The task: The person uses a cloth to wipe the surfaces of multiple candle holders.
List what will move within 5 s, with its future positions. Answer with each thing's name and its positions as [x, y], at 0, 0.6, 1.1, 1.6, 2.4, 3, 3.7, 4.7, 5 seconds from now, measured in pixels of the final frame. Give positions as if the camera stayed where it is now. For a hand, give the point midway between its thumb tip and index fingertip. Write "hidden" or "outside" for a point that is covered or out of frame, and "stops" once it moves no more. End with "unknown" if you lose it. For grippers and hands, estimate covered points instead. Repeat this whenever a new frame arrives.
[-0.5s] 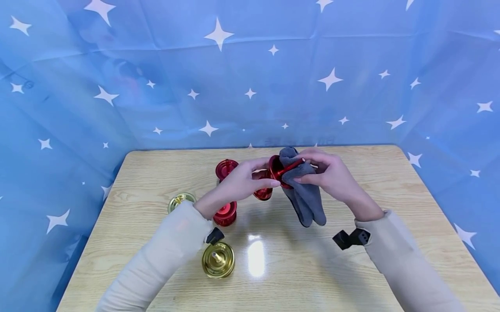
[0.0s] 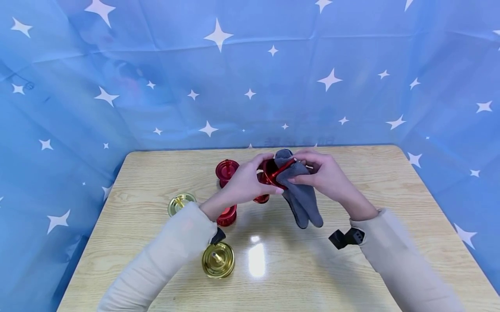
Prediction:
red metal candle holder: [268, 178] [262, 175] [263, 170] [270, 168] [273, 160] [269, 163] [273, 166] [269, 168] [267, 168]
left hand: [285, 172] [273, 161] [268, 150] [276, 160] [277, 165] [277, 168] [277, 172] stops
right hand: [294, 171] [304, 164] [294, 178] [294, 171] [298, 164] [292, 165] [300, 169] [295, 171] [291, 171]

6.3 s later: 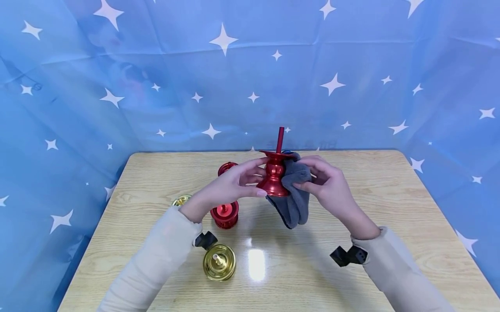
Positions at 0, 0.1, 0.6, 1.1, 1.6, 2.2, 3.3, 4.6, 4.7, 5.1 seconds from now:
gray cleaning cloth: [295, 191] [295, 192] [295, 191] [296, 193] [298, 191] [293, 194] [305, 208] [300, 209] stops
red metal candle holder: [275, 171] [275, 172] [270, 170] [275, 174] [272, 177] [268, 185] [270, 204] [266, 206] stops
left hand: [274, 175] [275, 176] [278, 173] [275, 172] [271, 164] [270, 176] [274, 201] [272, 203] stops
right hand: [301, 174] [301, 174] [294, 175] [302, 177] [301, 182] [295, 189] [317, 200] [312, 202] stops

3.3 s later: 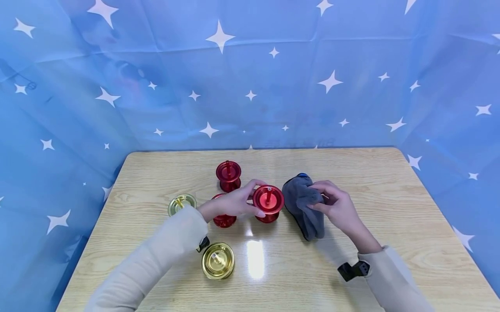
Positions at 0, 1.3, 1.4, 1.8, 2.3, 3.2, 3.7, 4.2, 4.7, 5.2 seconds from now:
red metal candle holder: [229, 175] [229, 175] [229, 175] [229, 175] [229, 175] [229, 175] [229, 175] [228, 174] [228, 174] [231, 188]

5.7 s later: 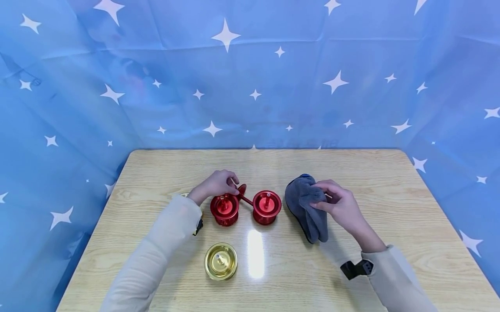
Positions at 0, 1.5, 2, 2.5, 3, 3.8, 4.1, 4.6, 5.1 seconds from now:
gray cleaning cloth: [307, 207] [312, 197] [318, 174] [309, 182] [303, 183] [304, 189] [306, 191] [313, 181] [308, 183]
red metal candle holder: [237, 191] [240, 160] [272, 169] [279, 176] [280, 176] [282, 181] [279, 181] [280, 178] [284, 186]
left hand: [244, 190] [238, 156] [268, 161] [278, 169] [280, 171] [284, 174] [280, 174] [279, 170] [287, 171]
right hand: [318, 196] [326, 186] [331, 167] [309, 175] [301, 176] [299, 182] [301, 180] [316, 172] [308, 178]

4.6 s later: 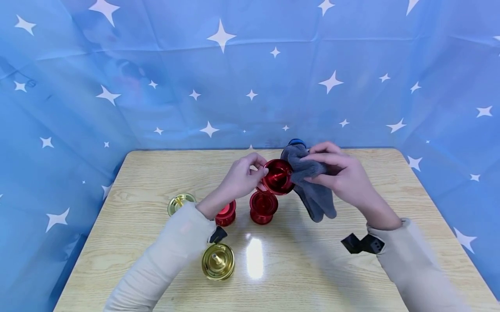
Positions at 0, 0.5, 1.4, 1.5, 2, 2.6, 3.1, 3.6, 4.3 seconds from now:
gray cleaning cloth: [308, 179] [304, 182] [301, 185] [303, 183] [311, 176] [299, 192] [295, 175] [294, 190] [300, 181]
red metal candle holder: [276, 177] [279, 185] [278, 189] [279, 188] [276, 169] [277, 172] [283, 187] [276, 171] [279, 184]
right hand: [311, 171] [303, 177] [299, 182] [301, 181] [314, 166] [301, 176] [301, 179] [298, 171] [300, 176]

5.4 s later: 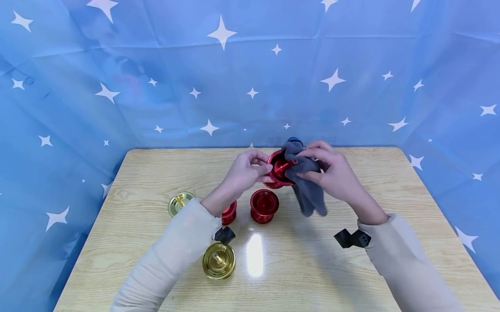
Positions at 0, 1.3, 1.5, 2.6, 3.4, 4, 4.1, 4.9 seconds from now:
gray cleaning cloth: [305, 177] [303, 185] [302, 184] [301, 189] [300, 189] [300, 189] [300, 190] [296, 189]
left hand: [278, 165] [283, 166] [283, 167] [286, 164] [287, 171] [287, 171] stops

